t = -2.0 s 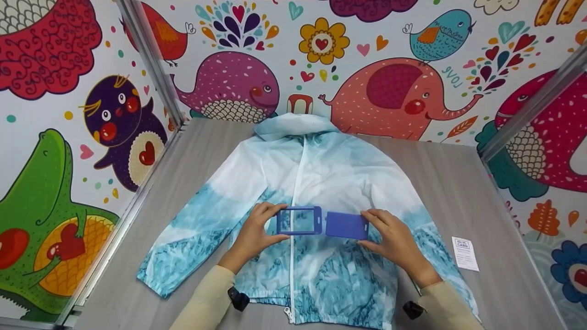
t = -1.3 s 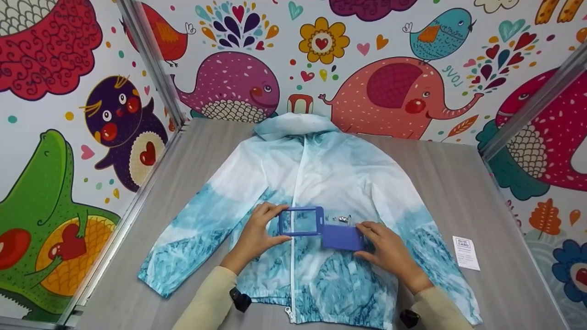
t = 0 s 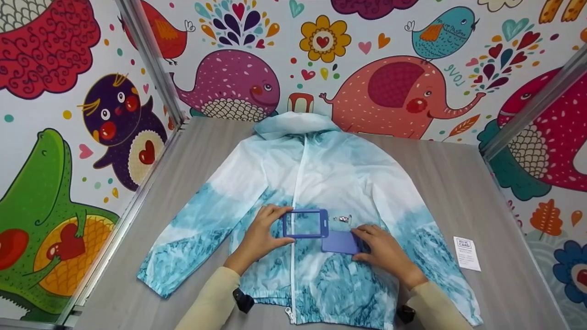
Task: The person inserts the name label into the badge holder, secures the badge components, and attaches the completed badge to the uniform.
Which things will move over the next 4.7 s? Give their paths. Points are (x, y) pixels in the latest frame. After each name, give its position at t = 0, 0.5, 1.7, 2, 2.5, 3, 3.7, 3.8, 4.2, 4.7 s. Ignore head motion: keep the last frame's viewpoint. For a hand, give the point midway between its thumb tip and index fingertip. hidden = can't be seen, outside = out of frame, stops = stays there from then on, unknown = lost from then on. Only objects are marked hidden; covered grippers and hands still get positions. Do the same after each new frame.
right hand: (350, 248) (351, 248) (407, 221) (448, 217) (470, 235) (470, 242) (471, 245) stops

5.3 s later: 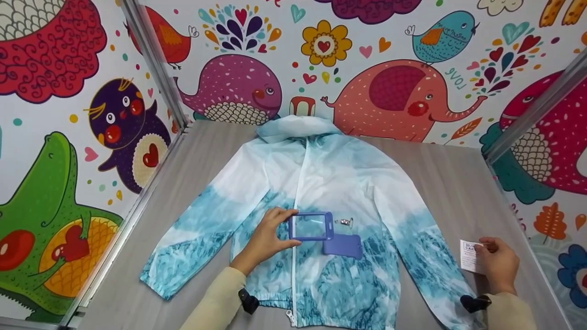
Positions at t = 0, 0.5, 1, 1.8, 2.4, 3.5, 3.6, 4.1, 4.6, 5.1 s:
white printed name label: (472, 257) (473, 256) (470, 251) (469, 229) (465, 223) (408, 209) (404, 209) (385, 212) (369, 210) (356, 214)
right hand: (481, 247) (482, 248) (484, 247) (484, 233) (476, 226) (419, 212) (415, 213) (393, 215) (380, 214) (367, 217)

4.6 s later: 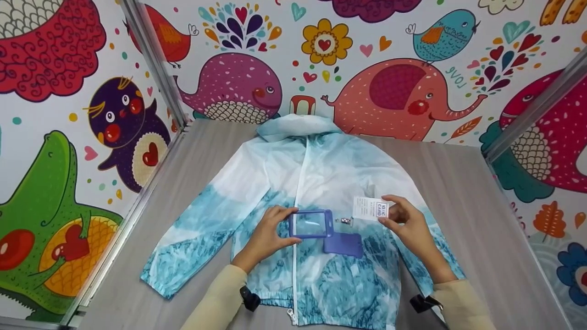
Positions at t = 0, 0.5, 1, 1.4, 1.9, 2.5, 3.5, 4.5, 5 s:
white printed name label: (371, 209) (357, 213) (349, 218) (348, 221) (348, 223) (347, 224) (340, 224) (335, 223) (332, 224)
right hand: (381, 213) (368, 216) (360, 220) (357, 222) (357, 225) (356, 226) (350, 225) (344, 225) (341, 225)

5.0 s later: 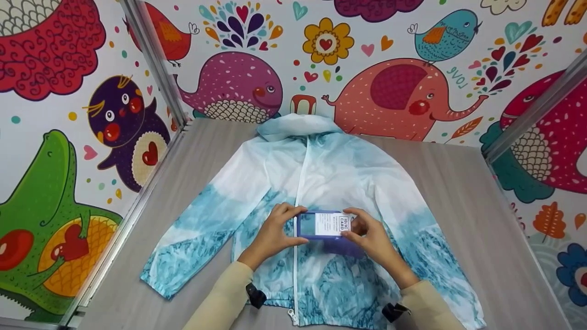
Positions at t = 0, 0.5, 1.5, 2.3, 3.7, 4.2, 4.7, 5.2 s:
white printed name label: (333, 225) (330, 225) (324, 227) (324, 226) (321, 227) (317, 227) stops
right hand: (342, 226) (339, 226) (335, 226) (337, 228) (335, 229) (342, 227) (351, 234) (355, 245)

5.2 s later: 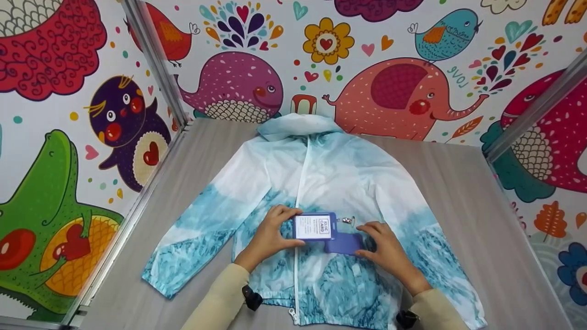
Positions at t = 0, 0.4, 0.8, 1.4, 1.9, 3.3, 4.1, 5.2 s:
solid blue badge back cover: (343, 243) (344, 243) (344, 243) (345, 243) (345, 242) (345, 240) (349, 229) (350, 220)
right hand: (356, 245) (355, 247) (355, 248) (355, 248) (355, 247) (357, 245) (361, 235) (364, 227)

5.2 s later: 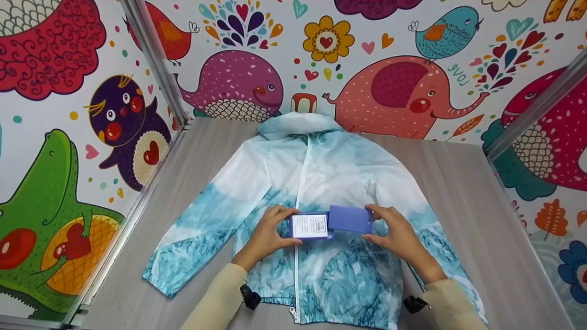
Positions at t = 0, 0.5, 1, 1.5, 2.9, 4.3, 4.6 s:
solid blue badge back cover: (350, 219) (347, 224) (347, 225) (347, 226) (341, 227) (332, 229) (330, 230)
right hand: (365, 225) (361, 228) (360, 230) (360, 231) (354, 232) (345, 236) (343, 235)

